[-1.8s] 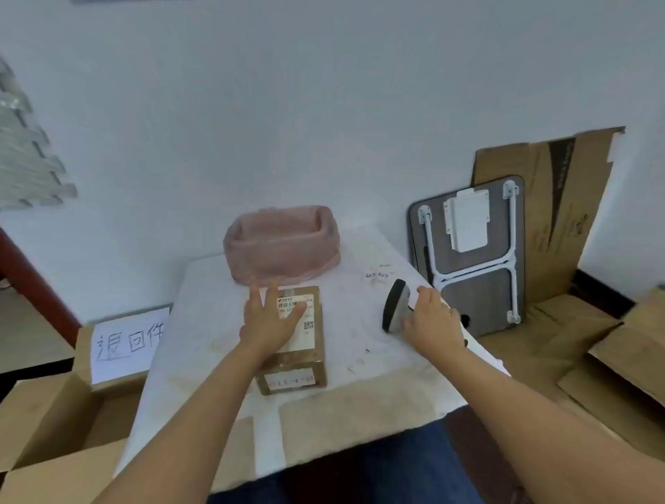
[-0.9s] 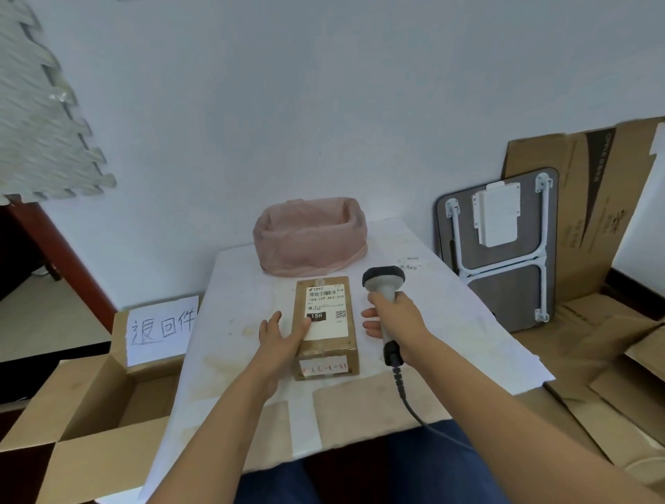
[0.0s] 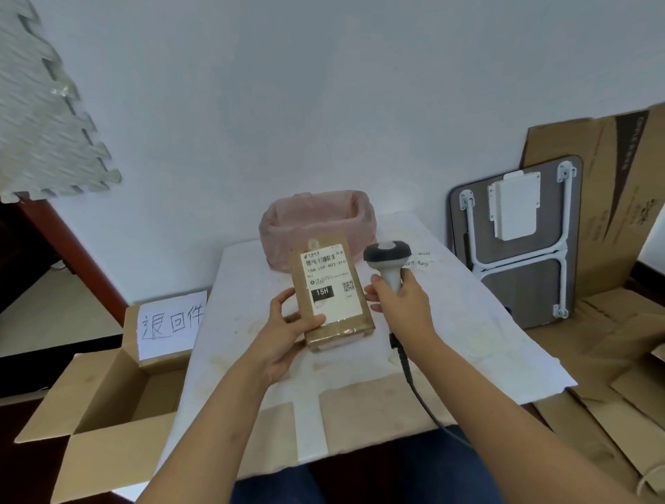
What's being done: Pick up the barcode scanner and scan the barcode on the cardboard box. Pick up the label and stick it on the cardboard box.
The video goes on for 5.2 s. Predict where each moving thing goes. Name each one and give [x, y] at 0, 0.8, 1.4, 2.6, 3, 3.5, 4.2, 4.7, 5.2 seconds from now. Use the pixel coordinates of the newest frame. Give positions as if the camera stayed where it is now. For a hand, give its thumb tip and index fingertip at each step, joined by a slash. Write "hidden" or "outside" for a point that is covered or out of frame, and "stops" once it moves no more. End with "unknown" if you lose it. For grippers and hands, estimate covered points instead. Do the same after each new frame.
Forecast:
small cardboard parcel: [331, 294] [333, 280] [327, 277] [338, 279] [337, 279] [338, 279] [336, 325] [336, 332] [336, 332]
gray and black barcode scanner: [390, 273] [384, 300] [373, 309] [411, 287] [425, 307] [425, 308] [432, 310] stops
left hand: [324, 323]/[302, 293] [341, 314]/[307, 274] [340, 311]/[307, 273] [340, 313]/[307, 273] [339, 313]/[307, 273] [340, 314]/[309, 274] [331, 332]/[309, 319] [313, 292]/[299, 276] [339, 265]/[335, 253]
right hand: [376, 276]/[379, 277] [364, 305]/[372, 311] [351, 310]/[362, 318] [405, 301]/[416, 291] [430, 321]/[430, 302] [419, 326]/[433, 295] [377, 312]/[381, 285] [410, 264]/[399, 250] [418, 258]/[411, 252]

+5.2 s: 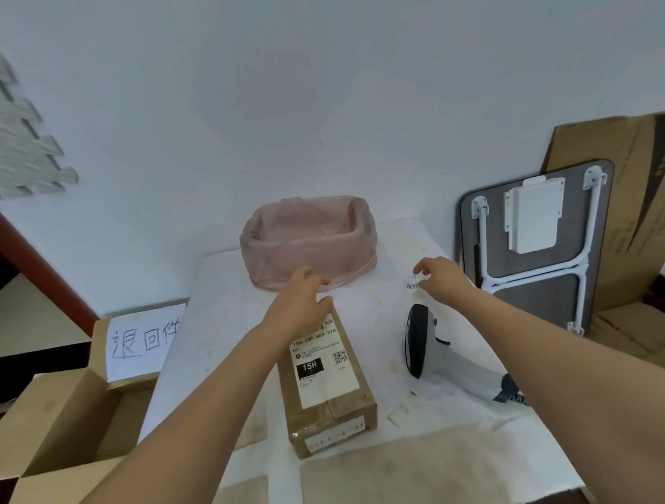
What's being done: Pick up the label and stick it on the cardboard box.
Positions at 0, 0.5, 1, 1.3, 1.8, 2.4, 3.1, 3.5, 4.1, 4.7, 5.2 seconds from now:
small white handwritten label: [412, 284] [401, 275] [387, 264] [339, 294] [313, 345] [308, 368] [331, 389] [333, 380] [332, 385] stops
left hand: [331, 294]/[327, 276] [342, 288]/[341, 276] [344, 282]/[351, 277] [323, 294]/[328, 289] [300, 343]/[306, 350] [291, 364]/[296, 360] [320, 379]/[328, 374] [324, 382]/[330, 370] [331, 388]/[332, 372] [333, 388]/[336, 371] [336, 378]/[344, 388]
right hand: [425, 281]/[416, 272] [416, 282]/[411, 285] [390, 263]/[385, 256] [344, 289]/[343, 272] [324, 337]/[321, 319] [318, 370]/[318, 345] [329, 379]/[328, 377] [333, 382]/[327, 372] [342, 379]/[327, 382] [341, 378]/[331, 380] [339, 381]/[337, 388]

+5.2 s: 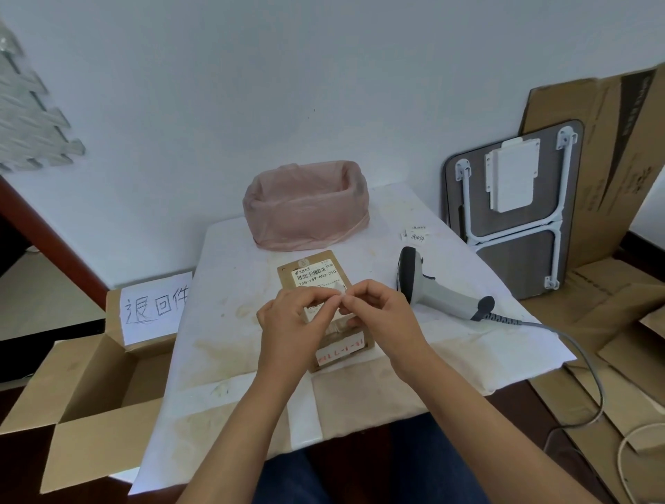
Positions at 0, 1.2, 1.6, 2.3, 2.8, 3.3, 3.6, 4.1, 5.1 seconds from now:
small white handwritten label: [341, 296] [279, 257] [270, 236] [283, 239] [336, 269] [337, 276] [333, 277] [317, 269] [324, 281]
white label backing paper: hidden [326, 202] [316, 187] hidden hidden hidden hidden hidden hidden
left hand: [340, 294]/[346, 297] [268, 252]/[275, 253] [261, 232]/[267, 234] [274, 234]/[281, 236] [330, 261]/[339, 256] [332, 272]/[337, 266] [322, 275]/[320, 273] [304, 268]/[309, 268] [315, 280]/[321, 276]
right hand: [342, 298]/[340, 303] [337, 202]/[337, 199] [326, 183]/[320, 188] [301, 224]/[297, 222] [340, 261]/[336, 263] [348, 272]/[342, 273] [344, 272]/[339, 270] [328, 263]/[330, 261] [335, 281]/[329, 269]

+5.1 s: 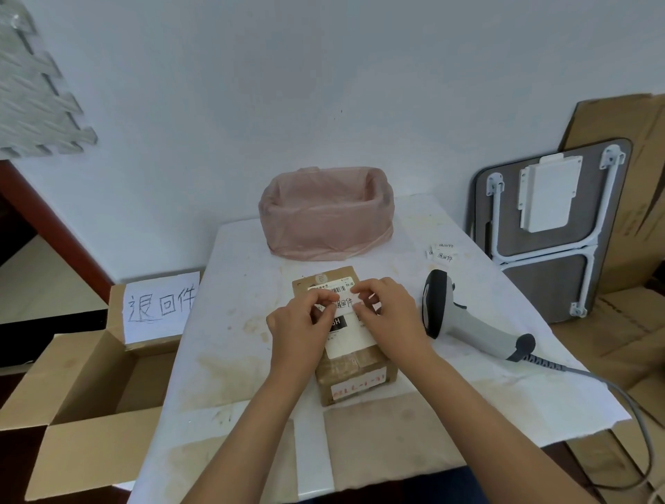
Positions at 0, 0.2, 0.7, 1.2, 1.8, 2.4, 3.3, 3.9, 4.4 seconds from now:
small cardboard parcel: [344, 336] [344, 336] [344, 336] [344, 336] [344, 336] [344, 336] [344, 336] [344, 336] [331, 316]
left hand: [335, 302]/[342, 299] [334, 302]/[341, 299] [335, 303]/[343, 300] [334, 304]/[340, 299] [332, 306]/[338, 301] [326, 305]/[330, 300] [317, 299]/[325, 296] [318, 300]/[327, 288] [330, 328]/[297, 291]
right hand: [356, 303]/[350, 289] [354, 302]/[354, 282] [355, 303]/[361, 288] [355, 305]/[349, 301] [355, 303]/[347, 294] [358, 310]/[338, 293] [367, 321]/[337, 309] [381, 310]/[370, 301] [373, 299]/[367, 283]

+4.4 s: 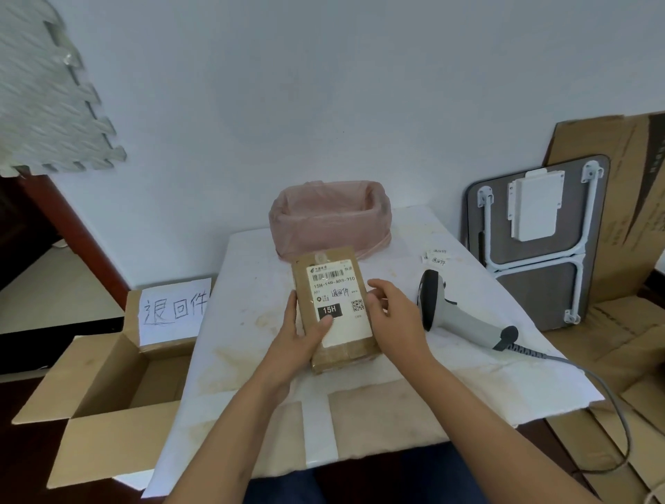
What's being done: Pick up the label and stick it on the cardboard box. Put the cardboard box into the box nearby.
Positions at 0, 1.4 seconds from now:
small cardboard parcel: [335, 309] [143, 323]
small white handwritten label: [339, 294] [146, 305]
left hand: [334, 318]/[305, 287] [138, 332]/[122, 325]
right hand: [372, 292]/[367, 280] [225, 294]/[222, 284]

